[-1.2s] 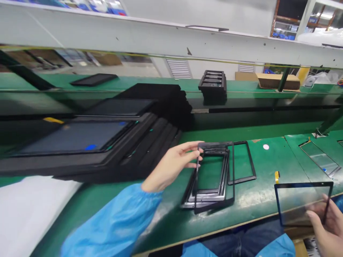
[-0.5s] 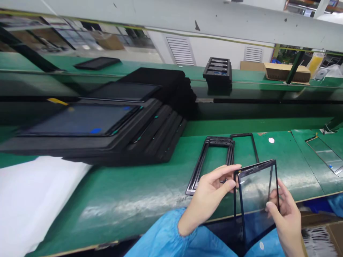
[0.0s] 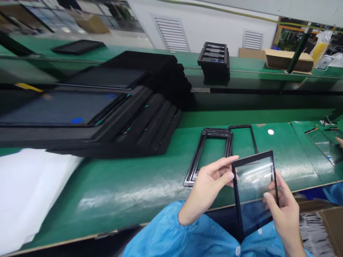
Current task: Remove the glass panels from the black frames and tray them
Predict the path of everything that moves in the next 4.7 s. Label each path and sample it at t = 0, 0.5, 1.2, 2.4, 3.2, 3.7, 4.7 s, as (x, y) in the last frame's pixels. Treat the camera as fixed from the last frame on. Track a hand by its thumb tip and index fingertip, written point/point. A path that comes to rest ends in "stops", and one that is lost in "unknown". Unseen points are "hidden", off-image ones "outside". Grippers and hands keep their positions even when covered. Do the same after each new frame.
black-bordered glass panel: (256, 193) (255, 191) (255, 207) (252, 195) (246, 217) (250, 217) (252, 198)
black plastic frame: (255, 194) (254, 191) (255, 207) (252, 195) (246, 217) (250, 217) (252, 198)
left hand: (237, 173)/(238, 158) (237, 169)/(237, 155) (237, 183)/(238, 172) (230, 176)/(224, 166) (253, 190)/(262, 191) (247, 184)/(251, 175) (232, 176)/(232, 160)
right hand: (266, 191)/(274, 173) (264, 192)/(273, 172) (277, 175)/(270, 175) (293, 178)/(281, 182) (264, 192)/(257, 178) (283, 181)/(270, 198) (283, 186)/(279, 182)

